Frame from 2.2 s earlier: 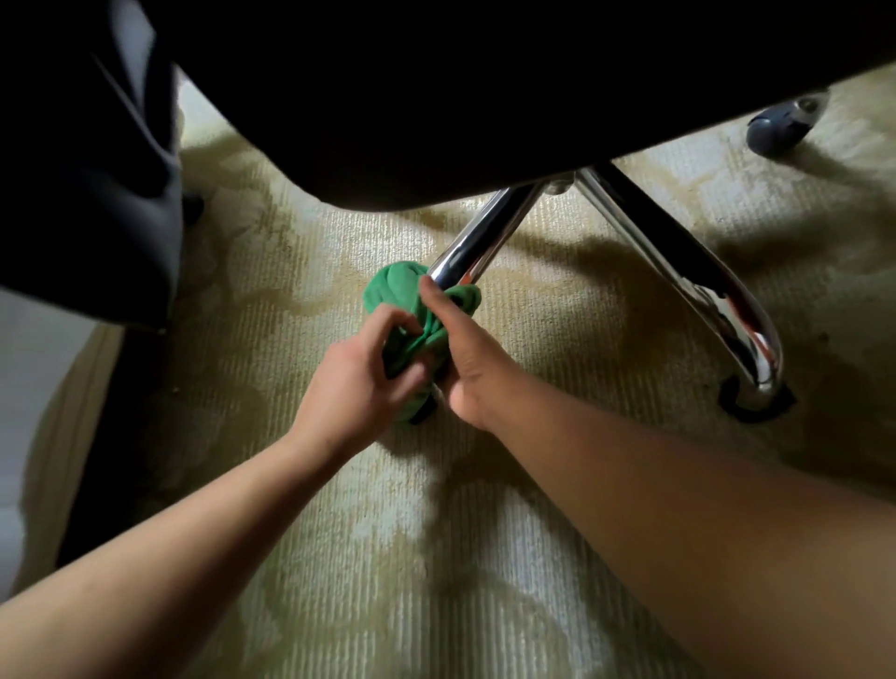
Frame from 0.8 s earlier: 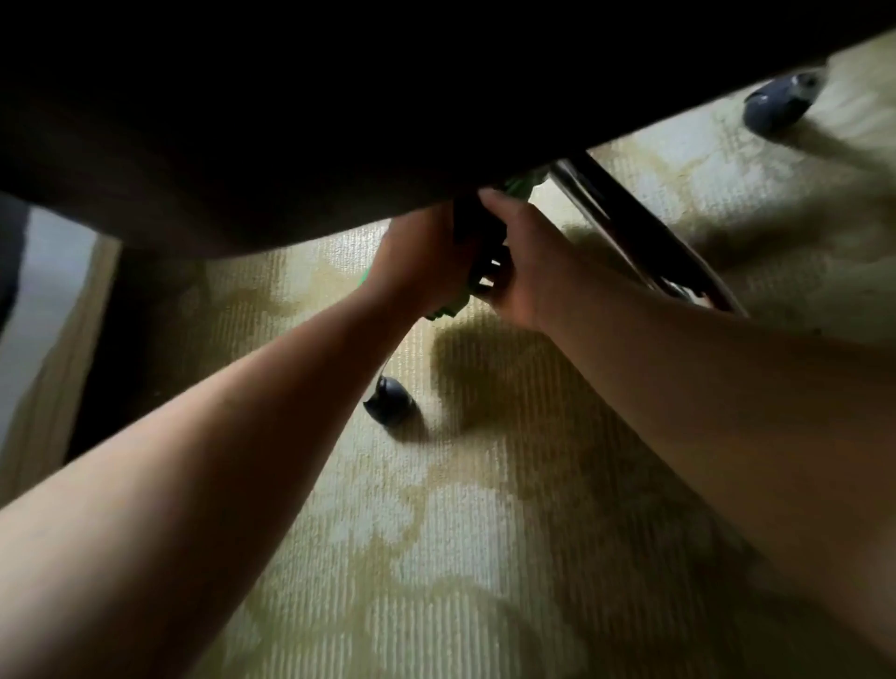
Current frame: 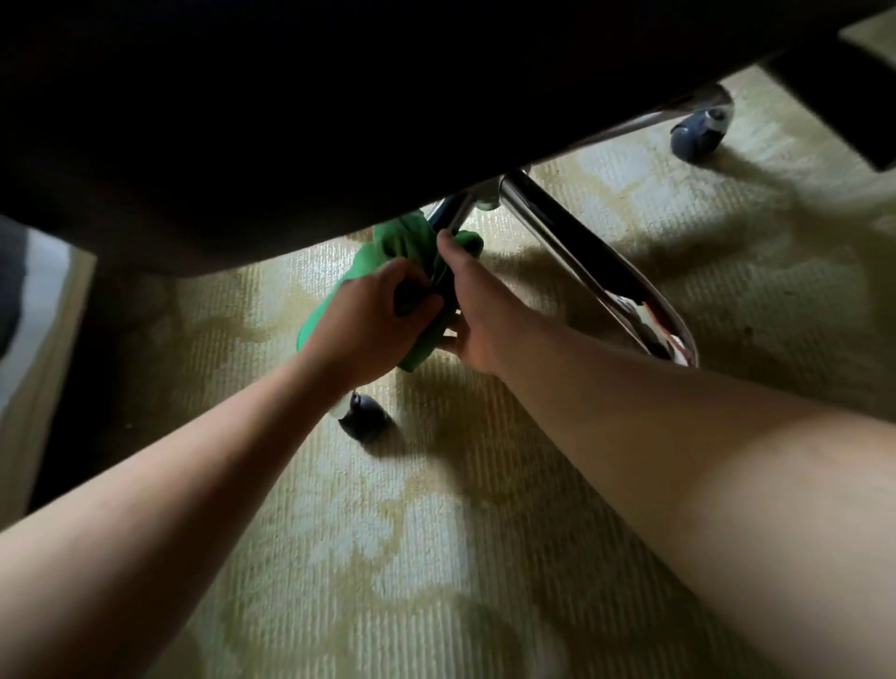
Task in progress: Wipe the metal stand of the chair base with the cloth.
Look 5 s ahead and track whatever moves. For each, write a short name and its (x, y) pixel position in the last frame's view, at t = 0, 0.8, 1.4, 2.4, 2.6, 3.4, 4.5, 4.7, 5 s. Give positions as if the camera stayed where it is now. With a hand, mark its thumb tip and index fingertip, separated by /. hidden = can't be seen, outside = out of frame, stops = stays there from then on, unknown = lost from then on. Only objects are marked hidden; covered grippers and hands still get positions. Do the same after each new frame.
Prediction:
green cloth: (396, 266) (404, 351) (561, 306) (651, 356) (643, 358) (583, 354) (511, 549) (466, 568) (444, 597)
black office chair with chrome wheeled base: (427, 119) (427, 119) (427, 119) (489, 49) (480, 50) outside outside outside outside
left hand: (429, 293)/(424, 289) (338, 237)/(319, 252) (523, 205)/(508, 233) (615, 245)/(560, 267) (612, 247)/(550, 267) (548, 246)/(489, 233) (552, 311)/(556, 368) (551, 303)/(530, 348) (561, 300)/(545, 346)
right hand: (437, 237)/(418, 273) (416, 297)/(413, 316) (583, 210)/(579, 232) (659, 271)/(645, 280) (651, 275)/(644, 295) (609, 266)/(593, 259) (453, 504)/(435, 481) (416, 520)/(402, 504) (422, 563)/(411, 561)

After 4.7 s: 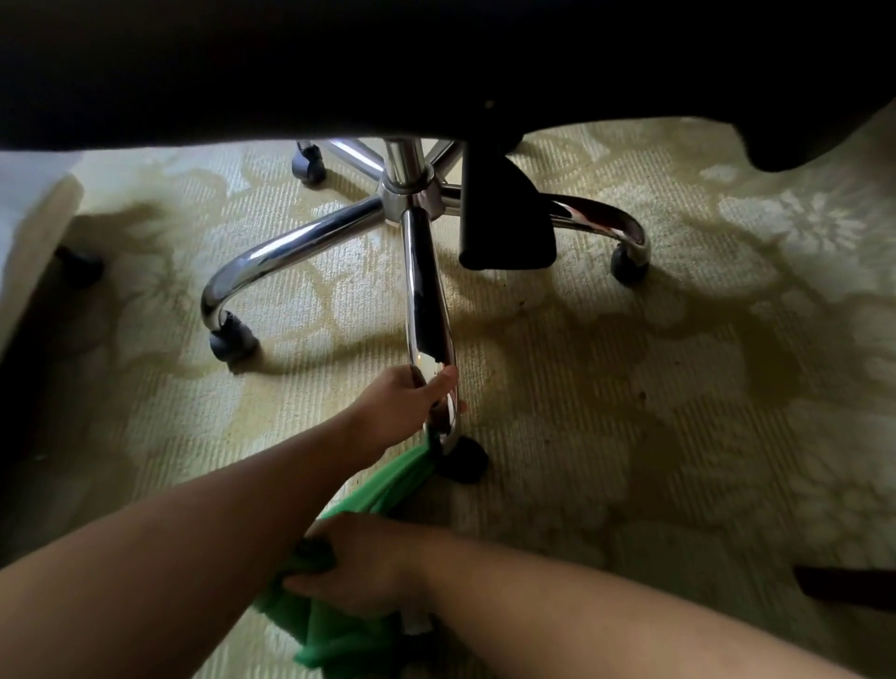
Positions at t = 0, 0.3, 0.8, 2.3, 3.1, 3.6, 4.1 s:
green cloth: (343, 619) (316, 649) (478, 515) (536, 462) (559, 415) (525, 391) (516, 357)
black office chair with chrome wheeled base: (406, 84) (410, 99) (413, 113) (267, 158) (217, 178) (233, 200) (236, 225)
left hand: (455, 363)/(436, 403) (462, 362)/(450, 402) (472, 375)/(423, 359) (487, 293)/(455, 317) (360, 433)/(330, 431) (353, 375)/(296, 367) (346, 378)/(301, 365)
right hand: (297, 567)/(293, 551) (295, 612)/(292, 610) (478, 429)/(479, 439) (475, 381)/(480, 363) (508, 319)/(519, 296) (463, 303)/(497, 240) (453, 284)/(471, 219)

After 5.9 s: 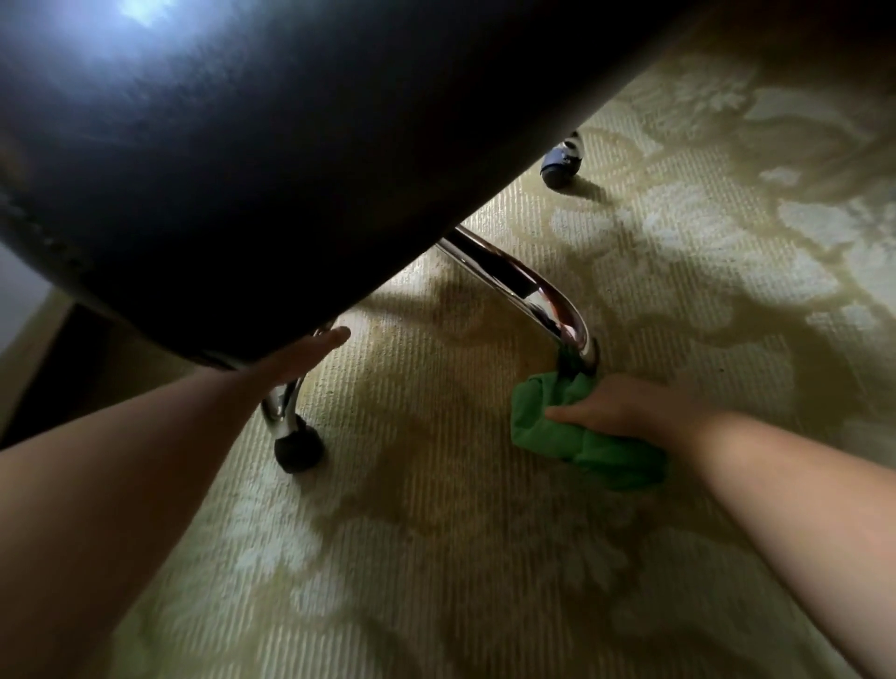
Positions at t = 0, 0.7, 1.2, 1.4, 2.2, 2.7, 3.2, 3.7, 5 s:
green cloth: (581, 440) (478, 447) (407, 445) (367, 444) (314, 442) (346, 352) (371, 332) (402, 273) (414, 300)
black office chair with chrome wheeled base: (315, 161) (430, 144) (456, 122) (445, 118) (406, 48) (410, 87) stops
left hand: (381, 313)/(329, 314) (398, 324)/(358, 325) (348, 326)/(368, 302) (209, 331)/(307, 300) (415, 220)/(434, 275) (297, 174)/(313, 205) (329, 277)/(342, 304) (348, 178)/(321, 185) (435, 247)/(399, 250)
right hand: (540, 408)/(576, 400) (433, 376)/(453, 389) (343, 353)/(367, 369) (301, 360)/(327, 373) (297, 326)/(300, 338) (374, 243)/(343, 286) (455, 253)/(402, 278) (467, 270)/(462, 260) (452, 308)/(443, 285)

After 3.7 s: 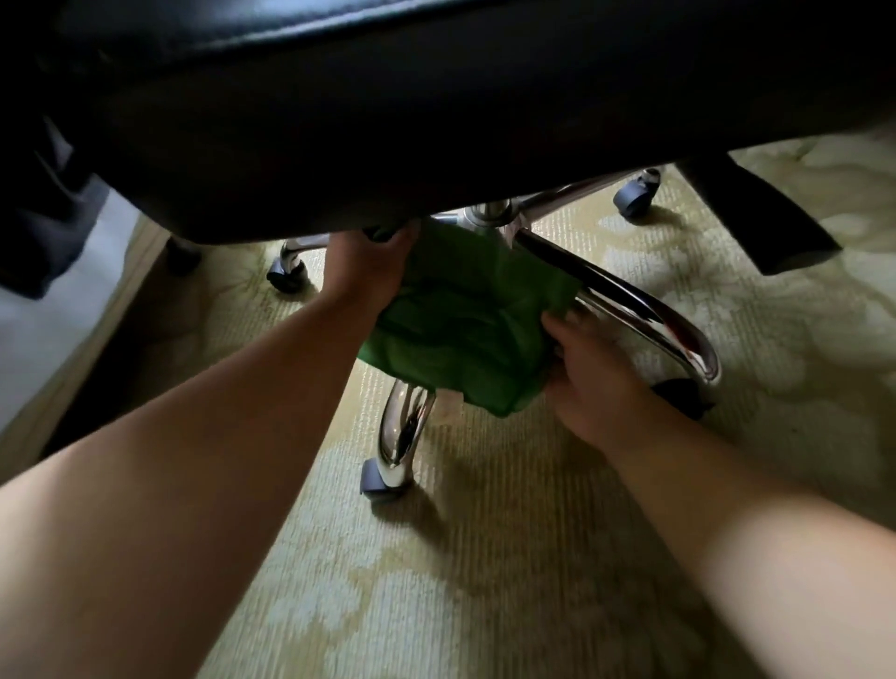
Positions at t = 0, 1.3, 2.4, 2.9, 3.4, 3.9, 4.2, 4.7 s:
green cloth: (466, 315) (468, 340) (471, 335) (459, 344) (428, 389) (413, 413) (411, 416) (417, 410)
left hand: (420, 217)/(387, 221) (496, 287)/(455, 287) (493, 275)/(459, 252) (500, 286)/(462, 294) (484, 337)/(453, 359) (433, 390)/(423, 410) (414, 419)/(411, 437) (442, 382)/(424, 415)
right hand: (538, 317)/(528, 304) (523, 357)/(511, 331) (462, 354)/(461, 311) (478, 355)/(470, 315) (422, 376)/(454, 360) (386, 412)/(433, 402) (387, 425)/(420, 421) (413, 398)/(432, 409)

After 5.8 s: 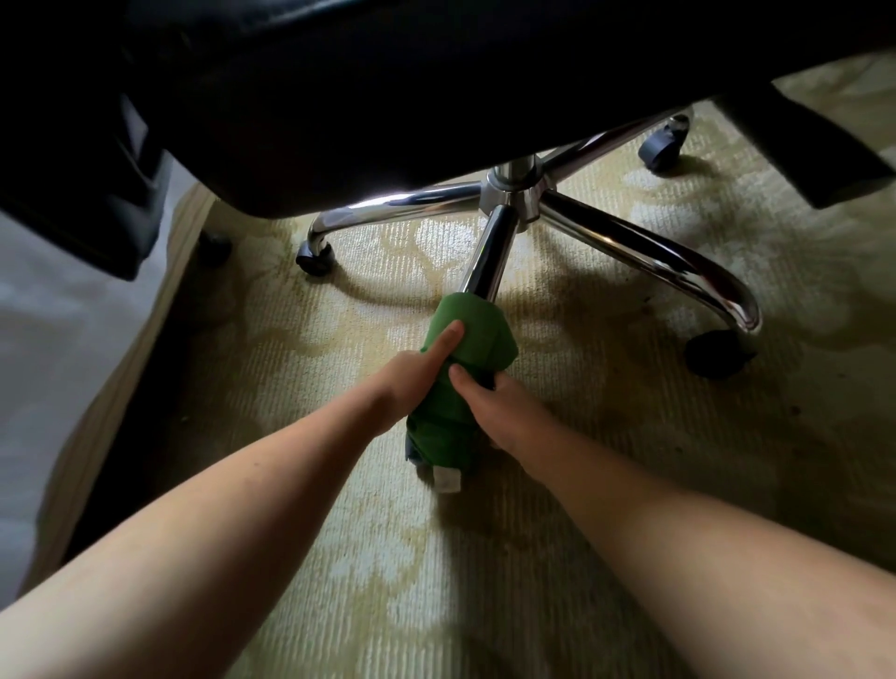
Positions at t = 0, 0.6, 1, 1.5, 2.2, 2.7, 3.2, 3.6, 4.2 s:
green cloth: (455, 375) (472, 327) (501, 293) (525, 272) (483, 315) (490, 291) (506, 287) (484, 322) (462, 387)
left hand: (468, 325)/(459, 368) (486, 263)/(464, 316) (498, 239)/(450, 237) (523, 243)/(477, 229) (518, 273)/(482, 298) (533, 229)/(497, 266) (528, 242)/(488, 240) (521, 272)/(484, 289) (476, 352)/(477, 375)
right hand: (448, 360)/(461, 376) (486, 313)/(480, 305) (513, 302)/(504, 284) (556, 317)/(550, 311) (534, 294)/(514, 293) (563, 314)/(548, 306) (548, 322)/(540, 312) (528, 341)/(523, 343) (478, 365)/(504, 355)

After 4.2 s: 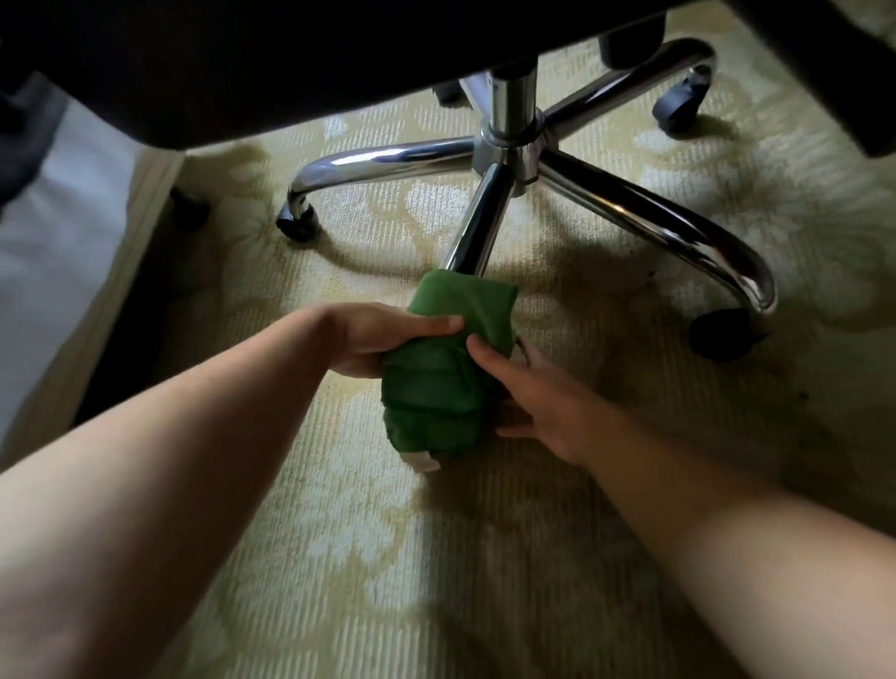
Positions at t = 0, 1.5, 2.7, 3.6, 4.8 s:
green cloth: (445, 364) (436, 360) (489, 273) (514, 244) (445, 365)
left hand: (461, 327)/(464, 352) (423, 272)/(445, 334) (484, 173)/(439, 226) (515, 211)/(469, 191) (444, 353)/(441, 366)
right hand: (462, 341)/(494, 331) (447, 349)/(461, 361) (495, 306)/(544, 282) (500, 308)/(494, 278) (464, 339)/(515, 312)

